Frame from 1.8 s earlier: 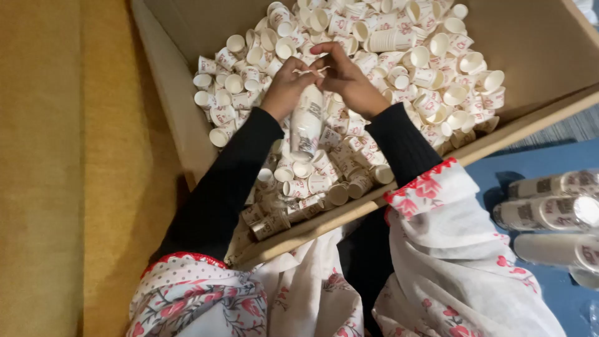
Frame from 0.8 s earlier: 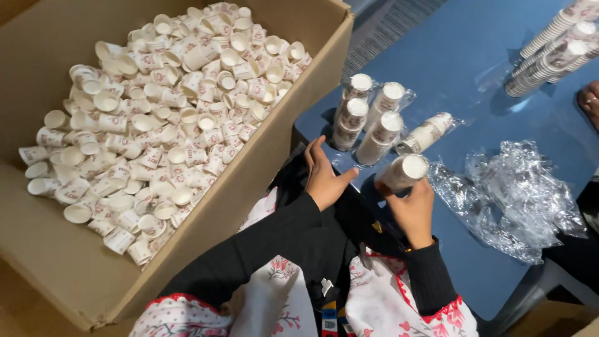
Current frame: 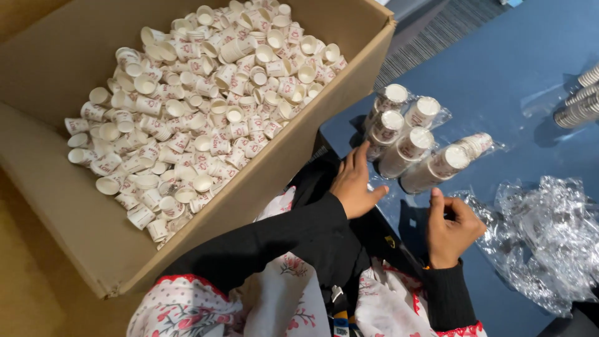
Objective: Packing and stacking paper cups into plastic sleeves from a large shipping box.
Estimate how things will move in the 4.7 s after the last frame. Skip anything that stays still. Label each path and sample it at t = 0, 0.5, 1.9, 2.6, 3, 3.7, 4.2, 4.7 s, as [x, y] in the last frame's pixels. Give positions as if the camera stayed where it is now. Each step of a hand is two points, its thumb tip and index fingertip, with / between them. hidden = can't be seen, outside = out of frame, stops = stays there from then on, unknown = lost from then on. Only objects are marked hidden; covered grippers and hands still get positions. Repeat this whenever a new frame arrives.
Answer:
tall stack of paper cups: [237, 50] [237, 50] [162, 118] [189, 119] [145, 124] [171, 113] [178, 106] [184, 110]
left hand: [385, 190]/[361, 143] [153, 113]/[119, 86] [104, 87]/[128, 88] [149, 96]/[149, 87] [90, 103]/[98, 100] [114, 92]/[117, 90] [152, 102]/[114, 71] [160, 107]/[134, 85]
right hand: [437, 189]/[438, 201] [241, 33]/[253, 38] [233, 138]/[217, 139] [173, 81]/[178, 94] [166, 109]/[156, 99] [192, 117]/[173, 103] [137, 78]/[137, 89] [208, 131]/[207, 115]

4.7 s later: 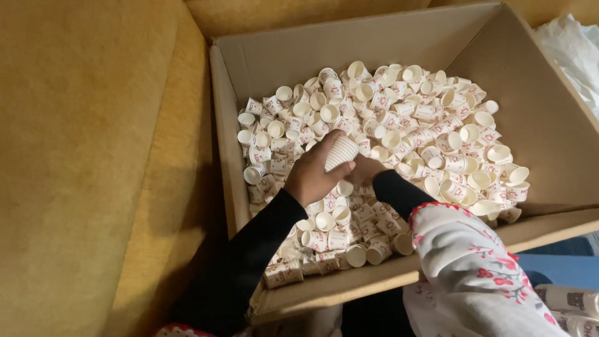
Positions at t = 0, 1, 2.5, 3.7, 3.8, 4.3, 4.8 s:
tall stack of paper cups: [340, 153] [337, 155] [346, 152] outside outside outside outside
left hand: [351, 165]/[338, 130] [348, 169]/[333, 132] [352, 167]/[344, 127] outside outside outside outside
right hand: [343, 177]/[348, 160] [358, 158]/[350, 131] [368, 191]/[358, 184] outside outside outside outside

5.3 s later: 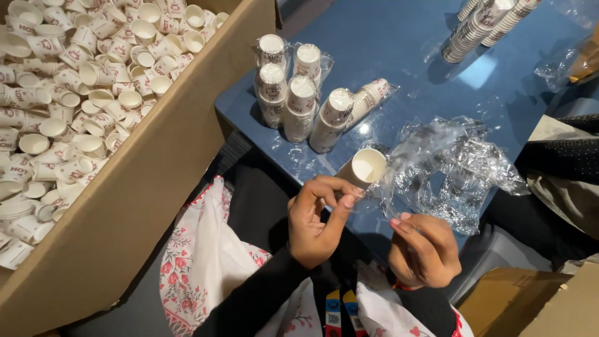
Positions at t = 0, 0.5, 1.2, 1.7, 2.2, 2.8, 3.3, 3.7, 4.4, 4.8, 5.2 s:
tall stack of paper cups: [362, 169] [349, 174] [402, 208] [399, 212] [380, 231] [374, 208] [367, 192] [381, 181] [351, 211] [307, 217] [383, 235]
clear plastic sleeve: [402, 168] [301, 199] [325, 235] [339, 243] [291, 190] [337, 225] [334, 217] [356, 226] [317, 211] [295, 214] [381, 230]
left hand: [350, 199]/[337, 202] [274, 219]/[259, 221] [328, 224]/[327, 190] [319, 222]/[330, 195] [334, 211]/[332, 202] [338, 191]/[342, 186] [325, 182]/[333, 166] [345, 191]/[334, 152] [355, 210]/[367, 190] [368, 227]/[377, 215] [399, 271]/[399, 239]
right hand: [401, 220]/[400, 220] [324, 191]/[357, 152] [395, 236]/[450, 168] [373, 234]/[444, 165] [379, 225]/[388, 182] [346, 239]/[431, 196] [355, 227]/[440, 187] [388, 206]/[444, 159] [389, 224]/[373, 206] [359, 246]/[354, 241] [404, 225]/[405, 229]

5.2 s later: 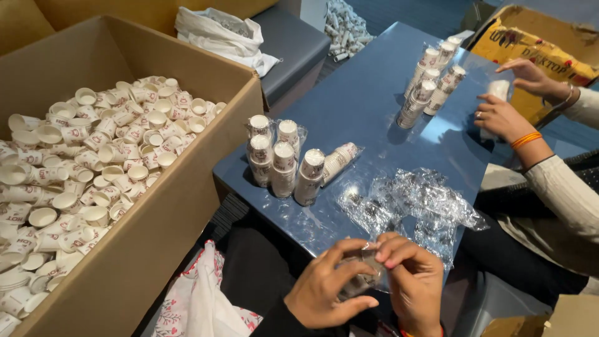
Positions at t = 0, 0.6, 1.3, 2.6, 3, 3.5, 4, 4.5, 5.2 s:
tall stack of paper cups: [360, 273] [364, 300] [340, 274] [339, 176] stops
clear plastic sleeve: [360, 271] [364, 300] [340, 274] [339, 176] stops
left hand: [375, 303]/[372, 272] [366, 254]/[353, 232] [355, 253]/[345, 232] [337, 228]/[334, 207] [304, 247]/[306, 221] [151, 216]/[113, 228] [143, 207]/[121, 235] [168, 146]/[174, 127] [163, 167]/[155, 156]
right hand: [378, 264]/[380, 268] [371, 260]/[382, 245] [347, 253]/[344, 250] [362, 204]/[367, 184] [341, 224]/[337, 219] [219, 248]/[206, 245] [183, 216]/[175, 209] [190, 183]/[187, 170] [197, 174]/[188, 161]

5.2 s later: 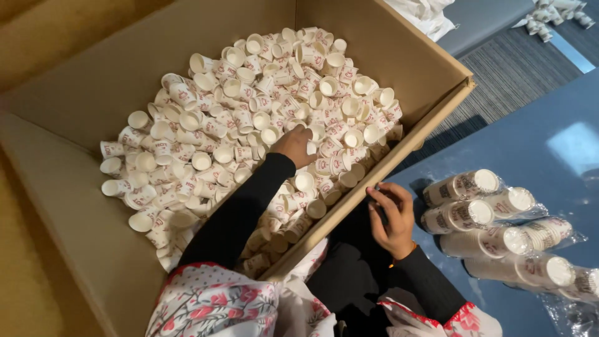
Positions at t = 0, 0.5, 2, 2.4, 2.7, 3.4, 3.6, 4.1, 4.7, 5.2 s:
short stack of paper cups: [310, 146] [217, 134] [182, 131] [192, 131] [190, 131] [192, 107] [188, 115] [206, 126] [209, 127] [216, 129]
left hand: [314, 155]/[308, 140] [231, 141]/[215, 135] [188, 128]/[179, 126] [201, 131]/[184, 125] [179, 106]/[186, 104] [197, 98]/[193, 105] [196, 107]/[184, 106] [208, 113]/[208, 105] [217, 126]/[203, 119] [222, 129]/[210, 125]
right hand: [373, 201]/[373, 188] [248, 131]/[238, 121] [226, 165]/[207, 162] [222, 148]/[223, 146] [194, 112]/[192, 124] [232, 211]/[219, 202] [221, 138]/[215, 128] [211, 107]/[193, 100] [284, 245]/[274, 239] [263, 167]/[264, 163]

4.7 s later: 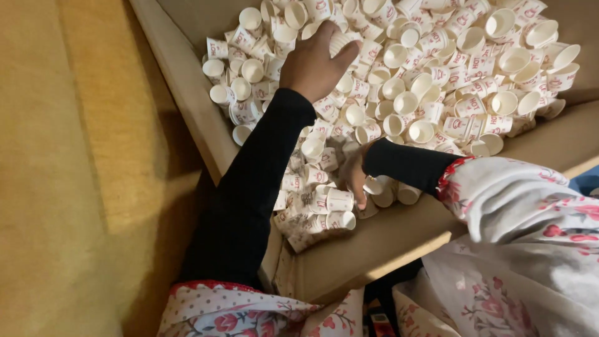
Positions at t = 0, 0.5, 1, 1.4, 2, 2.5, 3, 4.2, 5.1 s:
short stack of paper cups: [341, 45] [342, 49] [341, 42] [348, 35] [347, 19] [337, 35] [342, 39] [337, 33] [339, 31]
left hand: [356, 46]/[334, 31] [353, 51]/[334, 41] [355, 45]/[333, 30] [356, 47]/[333, 5] [353, 31]/outside [360, 44]/[341, 14] [358, 49]/outside [352, 47]/[334, 4] [353, 48]/[342, 7]
right hand: [366, 202]/[350, 190] [368, 109]/[370, 105] [339, 146]/[330, 145] [363, 24]/[360, 6] [380, 6]/outside [380, 51]/[372, 52] [363, 20]/[350, 21] outside [368, 113]/[366, 103]

